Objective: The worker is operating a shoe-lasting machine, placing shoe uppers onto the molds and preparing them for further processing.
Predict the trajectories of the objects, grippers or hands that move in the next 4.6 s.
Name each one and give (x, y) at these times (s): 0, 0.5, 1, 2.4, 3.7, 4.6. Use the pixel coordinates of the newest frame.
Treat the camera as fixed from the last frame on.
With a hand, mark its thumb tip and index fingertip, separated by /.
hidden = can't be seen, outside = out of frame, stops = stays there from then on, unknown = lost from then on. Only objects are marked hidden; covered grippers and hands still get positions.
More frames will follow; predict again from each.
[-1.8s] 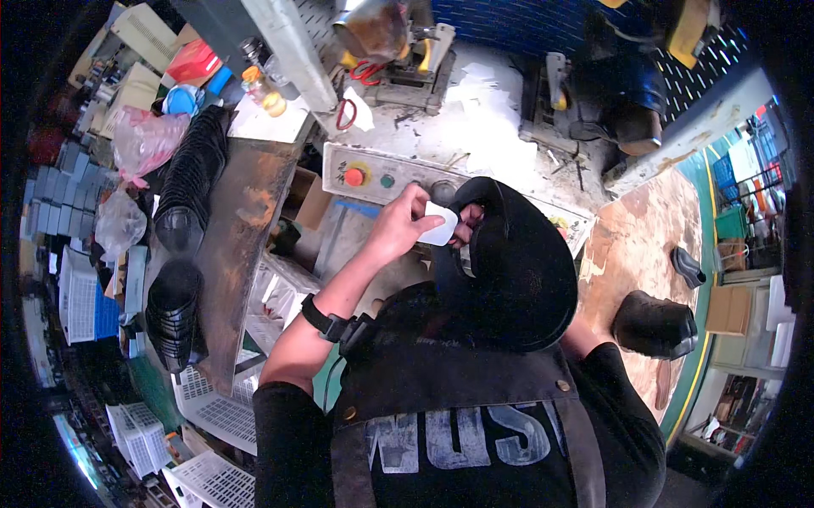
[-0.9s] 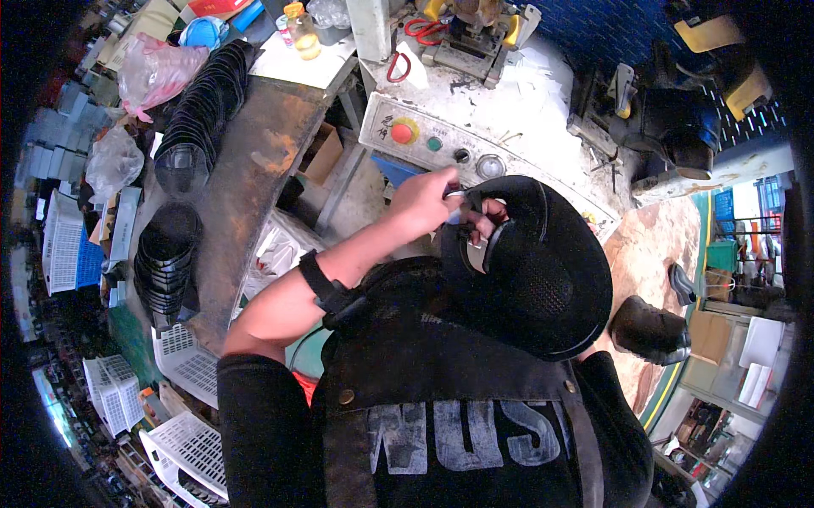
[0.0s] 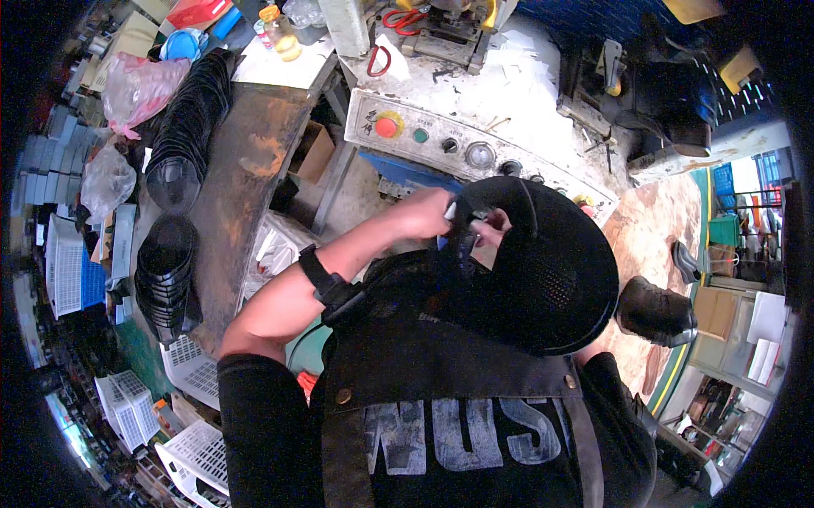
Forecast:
black leather shoe upper: (541, 267) (572, 195) (423, 133) (461, 4) (528, 28) outside
left hand: (450, 225)/(455, 213) (437, 193)/(469, 178) (401, 145)/(405, 121) outside (362, 158)/(369, 160) (338, 220)/(344, 216)
right hand: (466, 238)/(465, 227) (468, 199)/(462, 186) (476, 152)/(491, 93) (491, 59)/(467, 66) (499, 65)/(520, 60) (492, 42)/(496, 45)

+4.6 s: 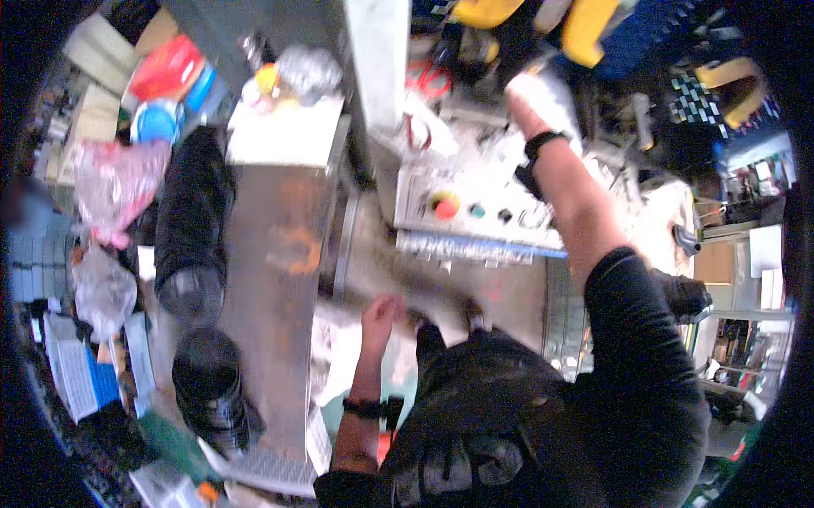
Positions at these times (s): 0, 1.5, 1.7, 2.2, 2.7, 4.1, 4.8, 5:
black leather shoe upper: (524, 41) hidden hidden hidden hidden (504, 45) stops
black leather shoe upper: hidden (667, 289) (683, 270) (715, 364) (675, 393) hidden hidden hidden
black leather shoe upper: (206, 363) hidden hidden hidden hidden (208, 374) (202, 369) (201, 306)
left hand: (394, 303)/(397, 298) (662, 316)/(673, 310) (660, 333)/(674, 326) (686, 369)/(694, 373) (682, 387)/(692, 384) (189, 380)/(184, 377) (190, 399)/(190, 402) (164, 375)/(164, 377)
right hand: (508, 92)/(509, 92) (673, 283)/(662, 277) (682, 295)/(675, 273) (704, 391)/(708, 379) (677, 401)/(686, 405) (457, 299)/(449, 296) (433, 302)/(425, 299) (445, 300)/(432, 293)

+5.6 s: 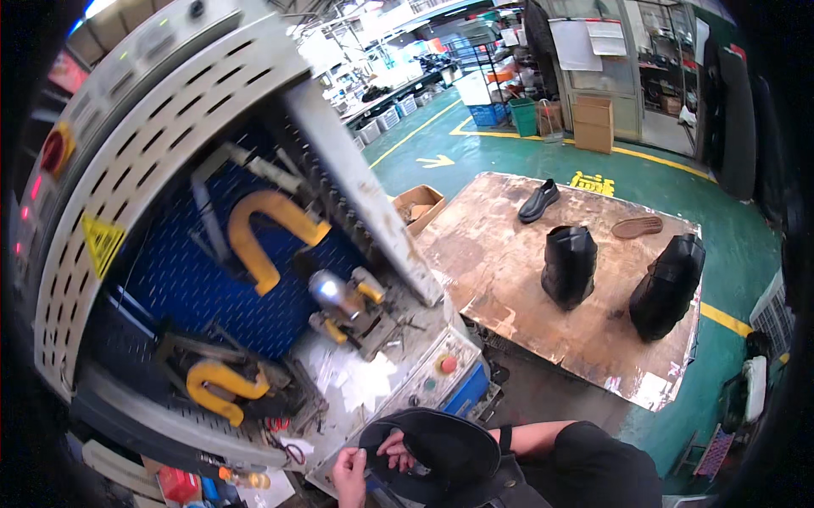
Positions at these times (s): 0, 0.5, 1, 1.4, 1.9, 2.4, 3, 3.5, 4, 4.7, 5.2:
black leather shoe upper: (439, 453) (480, 388) (452, 371) (470, 370) (475, 398) (488, 358) (514, 325) (514, 322) (510, 325) (494, 355) (492, 347)
left hand: (365, 454)/(364, 451) (413, 391)/(417, 388) (438, 386)/(434, 384) (425, 389)/(425, 386) (434, 401)/(424, 397) (449, 400)/(453, 399) (356, 401)/(345, 400) (362, 397)/(342, 393) (350, 399)/(342, 397) (365, 397)/(350, 393) (348, 388)/(340, 389)
right hand: (405, 447)/(386, 452) (438, 391)/(432, 390) (435, 390)/(445, 379) (430, 386)/(438, 388) (446, 404)/(448, 399) (475, 359)/(472, 361) (484, 362)/(484, 360) (482, 359)/(482, 358) (480, 364)/(480, 360) (474, 369)/(470, 364) (471, 368)/(470, 362)

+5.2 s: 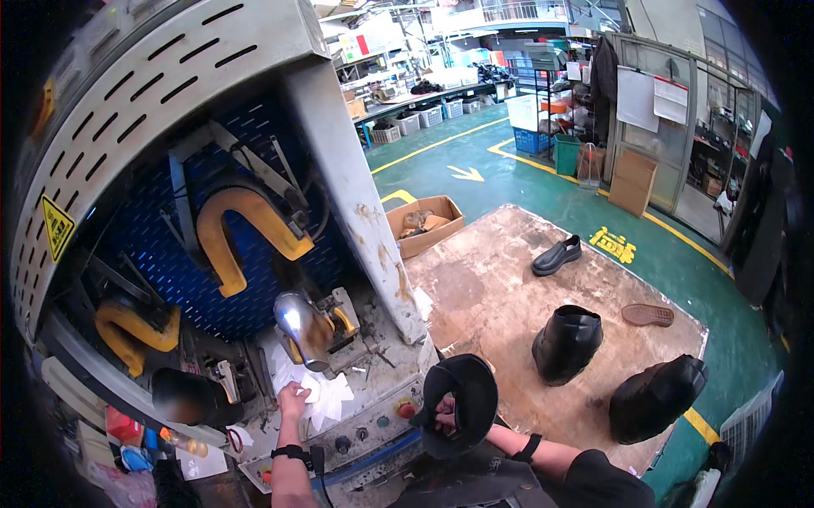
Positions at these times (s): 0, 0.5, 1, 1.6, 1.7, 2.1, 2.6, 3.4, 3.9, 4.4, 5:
black leather shoe upper: (463, 404) (474, 401) (459, 407) (445, 422) (438, 438) (464, 424) (485, 432) (459, 449) (484, 441) (487, 436) (497, 381)
white heel stiffener sheet: (309, 387) (310, 388) (382, 419) (412, 434) (415, 442) (419, 435) (414, 445) hidden hidden hidden hidden
left hand: (309, 391)/(301, 389) (311, 385)/(306, 385) (375, 416)/(373, 417) (411, 431)/(399, 436) (414, 439)/(399, 441) (415, 433)/(403, 439) (413, 437)/(405, 442) (427, 445)/(425, 442) (425, 440)/(424, 438) (424, 441)/(425, 430) (403, 450)/(417, 426)
right hand: (435, 419)/(435, 412) (441, 418)/(442, 414) (435, 423)/(436, 417) (427, 426)/(430, 421) (431, 431)/(435, 427) (431, 426)/(434, 428) (423, 439)/(430, 443) (436, 452)/(434, 447) (451, 457)/(438, 444) (452, 434)/(447, 428) (433, 428)/(427, 420)

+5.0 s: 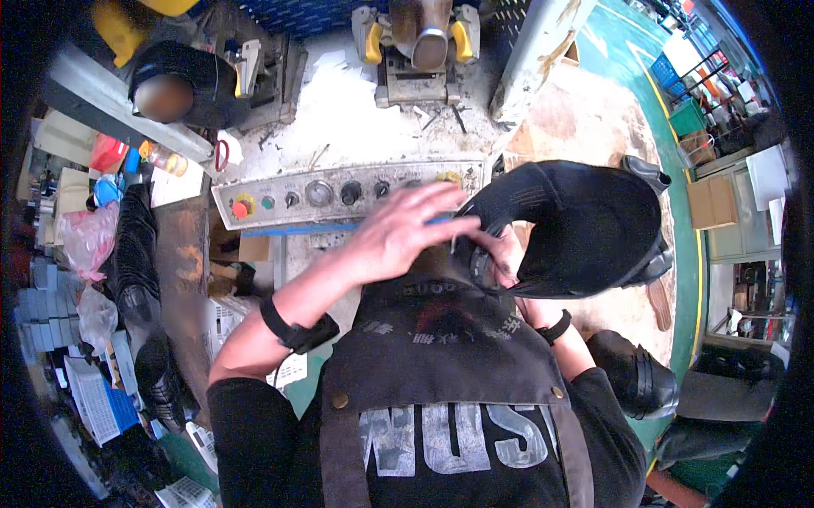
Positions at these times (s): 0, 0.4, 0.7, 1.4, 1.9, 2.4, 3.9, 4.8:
black leather shoe upper: (572, 229) (452, 189) (500, 201) (454, 39) (460, 42) (433, 44) (461, 51) (453, 5)
left hand: (430, 239)/(469, 218) (413, 260)/(397, 236) (406, 203)/(429, 160) outside outside outside (347, 160)/(370, 169) (152, 120)/(146, 106)
right hand: (472, 230)/(468, 216) (521, 196)/(534, 172) (462, 208)/(460, 195) (497, 1)/(468, 11) (505, 119)/(469, 107) (449, 124)/(415, 117) (444, 58)/(448, 63) (456, 54)/(443, 64)

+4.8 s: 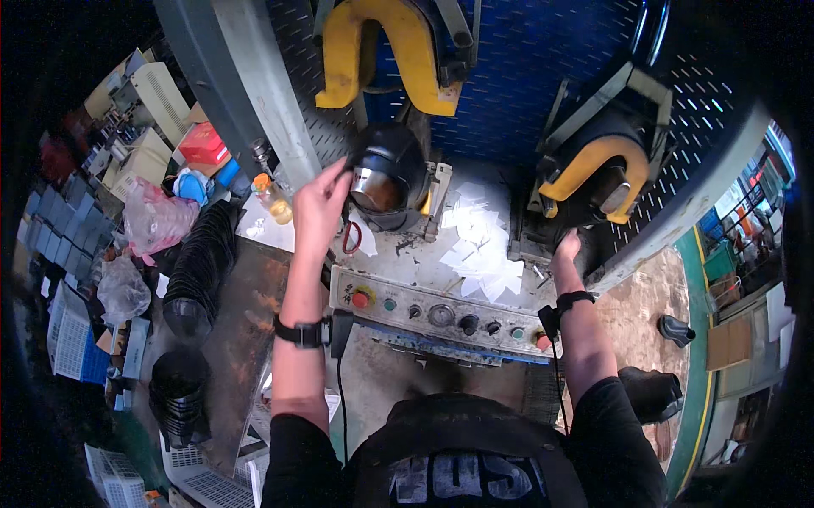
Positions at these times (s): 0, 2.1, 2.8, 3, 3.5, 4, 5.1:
black leather shoe upper: (388, 171) (654, 407) (650, 402) stops
black leather shoe upper: (595, 193) (587, 217) stops
black leather shoe upper: (179, 377) (179, 377) (179, 377) (179, 377) (178, 375) (173, 370) (402, 443)
left hand: (340, 181)/(337, 161) (669, 406)/(679, 399) (410, 381)/(415, 379) (363, 372)/(366, 370) (176, 394)/(172, 399) (174, 375)/(177, 382) (312, 365)/(314, 368)
right hand: (572, 222)/(558, 225) (647, 420)/(669, 422) (646, 413)/(670, 416) (635, 408)/(654, 405) (422, 344)/(418, 330) (352, 341)/(347, 334) (341, 364)/(344, 368)

